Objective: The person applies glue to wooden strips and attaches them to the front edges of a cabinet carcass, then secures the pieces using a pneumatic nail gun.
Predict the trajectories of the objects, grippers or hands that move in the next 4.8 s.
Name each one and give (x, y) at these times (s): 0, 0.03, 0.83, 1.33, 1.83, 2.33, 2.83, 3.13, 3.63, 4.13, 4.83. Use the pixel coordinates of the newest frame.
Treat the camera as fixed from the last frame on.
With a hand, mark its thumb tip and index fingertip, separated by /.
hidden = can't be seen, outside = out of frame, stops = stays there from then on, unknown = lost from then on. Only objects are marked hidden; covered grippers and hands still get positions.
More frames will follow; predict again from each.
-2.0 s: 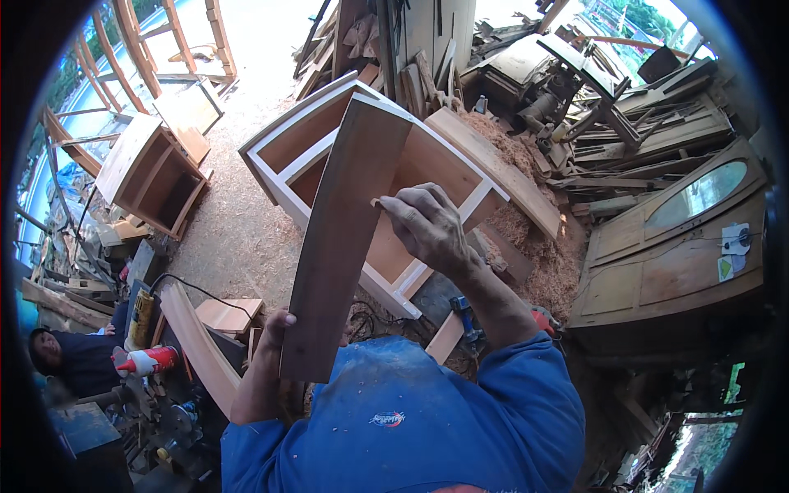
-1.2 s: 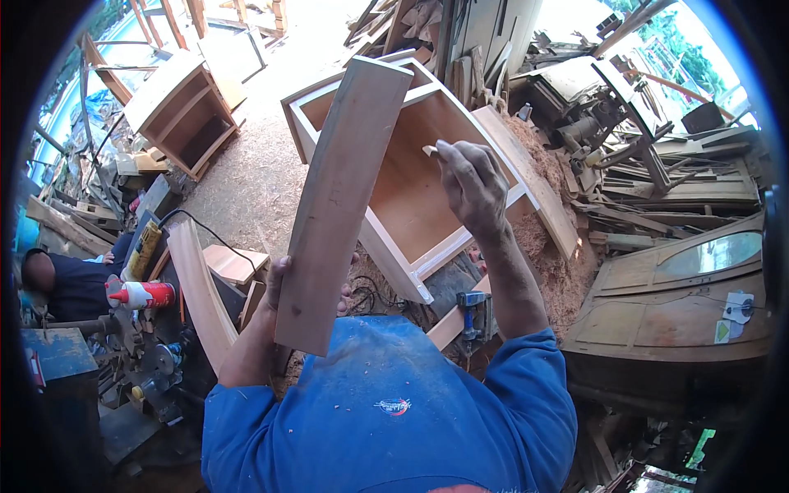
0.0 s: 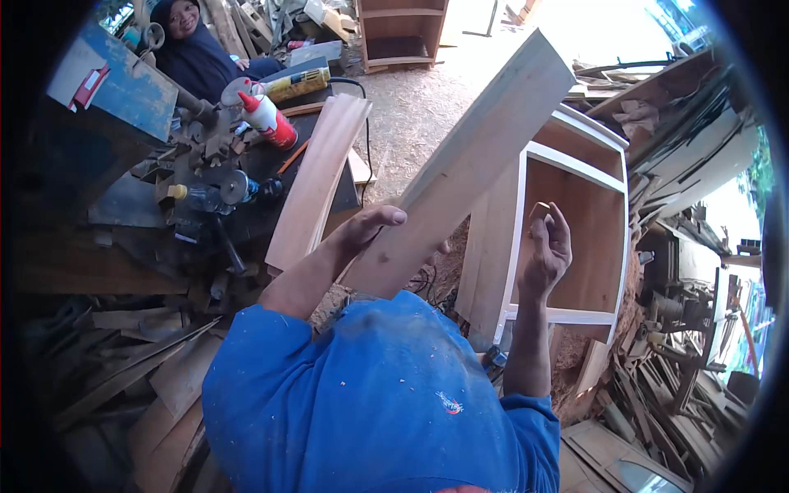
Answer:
long curved wooden board: (462, 166) (450, 156) (172, 157) (108, 182) (106, 169) (175, 103) (519, 206) (541, 243) (529, 230) (517, 226) (527, 243)
red and white glue bottle: (269, 120) (269, 120) (269, 120) (269, 120) (260, 135) (388, 34) hidden hidden (769, 276) (768, 263) (743, 282)
small wooden block: (540, 211) (527, 199) (326, 157) stops
left hand: (399, 220)/(437, 217) (384, 220)/(426, 206) (200, 270)/(246, 195) (189, 294)/(213, 193) (188, 271)/(194, 201) (229, 216)/(280, 178) (415, 251)/(474, 250) (438, 272)/(491, 287) (432, 265)/(487, 276) (413, 250)/(472, 269) (436, 261)/(481, 267)
right hand: (523, 219)/(534, 206) (516, 210)/(525, 196) (334, 160)/(335, 161) (295, 114)/(295, 131) (274, 124)/(258, 131) (418, 31)/(360, 35) unknown

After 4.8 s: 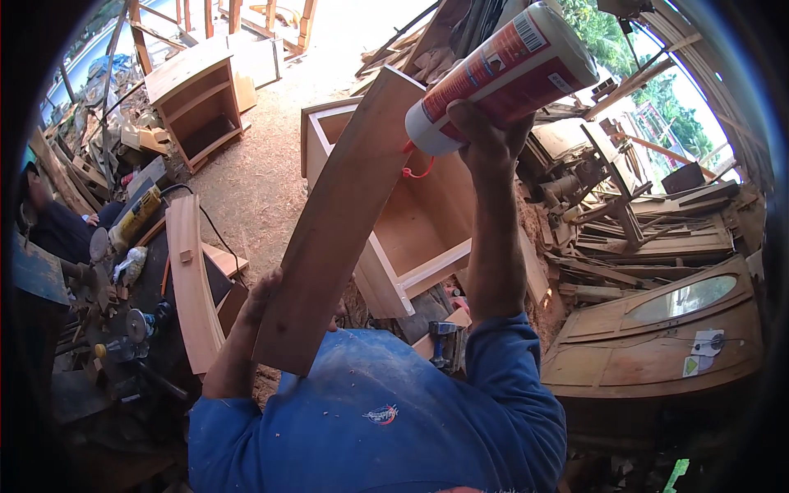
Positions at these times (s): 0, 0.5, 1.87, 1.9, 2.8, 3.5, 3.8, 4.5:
long curved wooden board: (344, 216) (349, 213) (371, 205) (370, 207) (372, 201) (368, 203) (370, 202) (349, 196)
red and white glue bottle: (496, 81) (489, 107) (439, 194) (437, 196) (432, 236) (451, 244) (445, 241) (441, 244)
left hand: (276, 269)/(331, 259) (280, 251)/(342, 250) (329, 214)/(362, 216) (330, 213)/(362, 215) (341, 184)/(373, 184) (342, 178)/(379, 183) (347, 179)/(382, 185) (327, 177)/(363, 183)
right hand: (453, 104)/(484, 54) (460, 124)/(491, 75) (445, 224)/(439, 168) (445, 225)/(440, 170) (439, 268)/(463, 184) (454, 272)/(486, 194) (450, 267)/(478, 192) (441, 270)/(480, 196)

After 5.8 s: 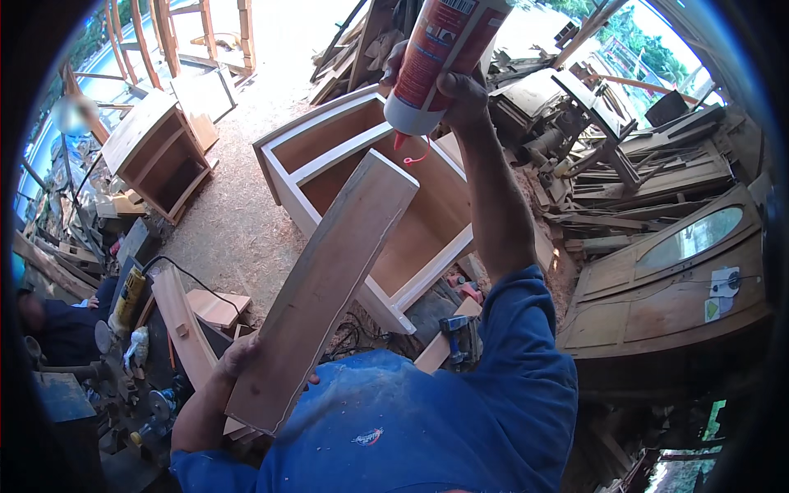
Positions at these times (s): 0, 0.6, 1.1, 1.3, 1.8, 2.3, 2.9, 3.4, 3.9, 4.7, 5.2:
long curved wooden board: (324, 290) (337, 295) (341, 303) (341, 306) (346, 305) (343, 302) (351, 294) (247, 279) (129, 333) (202, 232) (205, 226)
red and white glue bottle: (440, 55) (446, 66) (468, 85) (459, 89) (460, 99) (479, 114) (492, 143) (474, 138) (188, 187) (260, 114) (255, 153)
left hand: (251, 338)/(308, 329) (256, 347)/(313, 346) (256, 351)/(314, 356) (259, 354)/(314, 356) (268, 368)/(308, 354) (270, 371)/(311, 356) (271, 361)/(311, 349) (188, 353)/(236, 325) (144, 427)/(168, 369) (218, 311)/(256, 253) (234, 301)/(259, 251)
right hand: (446, 77)/(408, 38) (451, 98)/(405, 46) (499, 116)/(439, 49) (490, 117)/(416, 73) (482, 121)/(428, 69) (497, 143)/(442, 93) (513, 161)/(455, 120) (495, 125)/(457, 117) (190, 190)/(181, 189) (275, 90)/(256, 64) (235, 173)/(262, 78)

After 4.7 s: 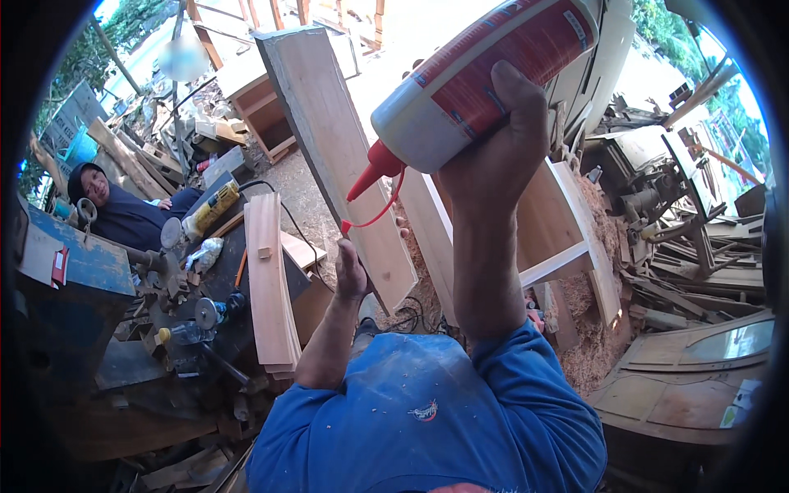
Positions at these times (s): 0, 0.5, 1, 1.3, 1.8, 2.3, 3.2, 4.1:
long curved wooden board: (339, 166) (345, 162) (369, 159) (381, 161) (383, 157) (379, 158) (365, 144) (346, 172)
red and white glue bottle: (481, 80) (486, 109) (513, 62) outside outside outside (506, 56) (507, 202)
left hand: (333, 242)/(381, 205) (352, 238)/(386, 203) (363, 246)/(403, 215) (367, 252)/(414, 223) (365, 252)/(413, 216) (362, 245)/(411, 213) (336, 222)/(401, 182) (292, 200)/(362, 148)
right hand: (511, 68)/(480, 39) (489, 112)/(497, 53) (461, 51)/(533, 23) outside outside outside (464, 61)/(504, 30) (471, 223)/(504, 160)

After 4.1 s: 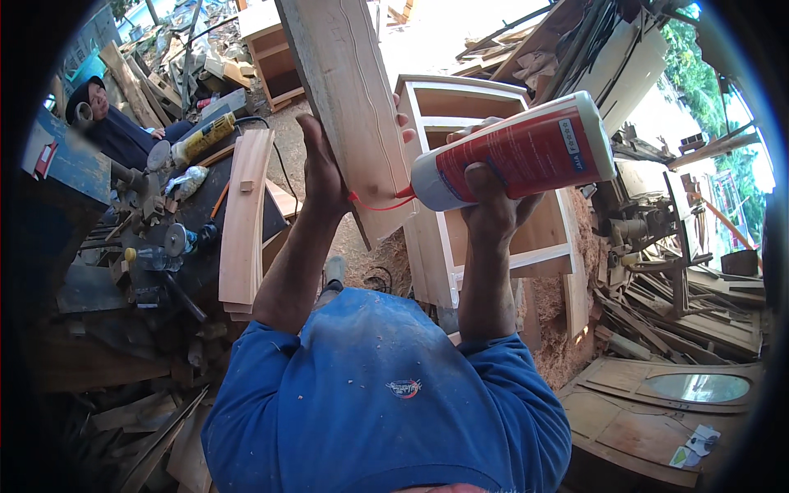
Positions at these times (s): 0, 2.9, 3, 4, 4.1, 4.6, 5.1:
long curved wooden board: (351, 105) (93, 113) (109, 95) (533, 285) (533, 282) (530, 278) (523, 278)
red and white glue bottle: (508, 154) (189, 182) stops
left hand: (292, 117)/(372, 89) (145, 254)/(119, 215) (161, 239)/(130, 197) (501, 300)/(518, 259) (498, 305)/(518, 265) (496, 301)/(517, 266) (427, 280)/(416, 272)
right hand: (467, 169)/(511, 120) (194, 184)/(181, 214) (206, 178)/(193, 208) (507, 286)/(500, 286) (506, 290)/(500, 288) (506, 289)/(502, 284) (573, 270)/(585, 269)

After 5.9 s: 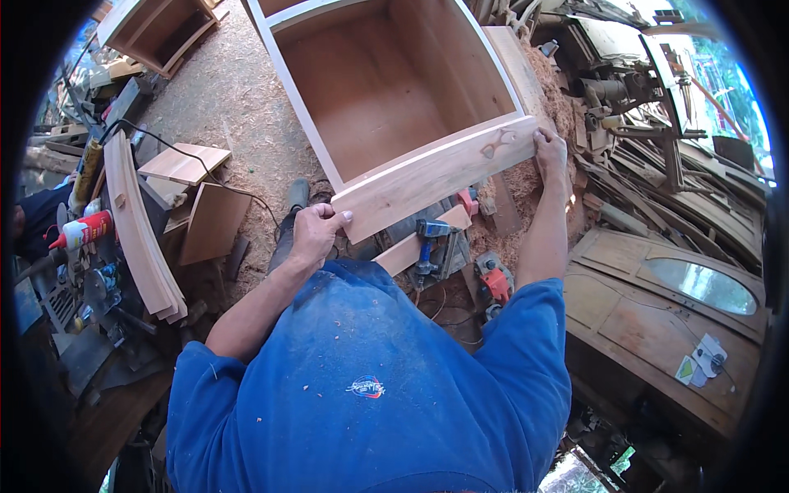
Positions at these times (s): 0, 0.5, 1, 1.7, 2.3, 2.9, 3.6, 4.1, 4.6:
blue pneumatic nail gun: (433, 244) (433, 244) (433, 244) (429, 240) (447, 255) (443, 244) stops
short flat wooden board: (413, 245) (413, 245) (413, 245) (413, 245) (435, 240) (366, 244) (306, 275) (316, 234) (335, 220)
left hand: (348, 215)/(345, 216) (349, 216)/(343, 206) (344, 211)/(332, 197) (305, 254)/(296, 249) (398, 272)/(393, 235) (319, 276)/(321, 234) (304, 298)/(278, 261) (353, 243)/(322, 199) (368, 231)/(341, 183)
right hand: (534, 131)/(537, 127) (533, 133)/(541, 128) (529, 130)/(543, 131) (405, 255)/(418, 252) (431, 262)/(436, 263) (427, 250)/(430, 251) (345, 281)/(345, 258) (374, 253)/(362, 223) (424, 216)/(394, 180)

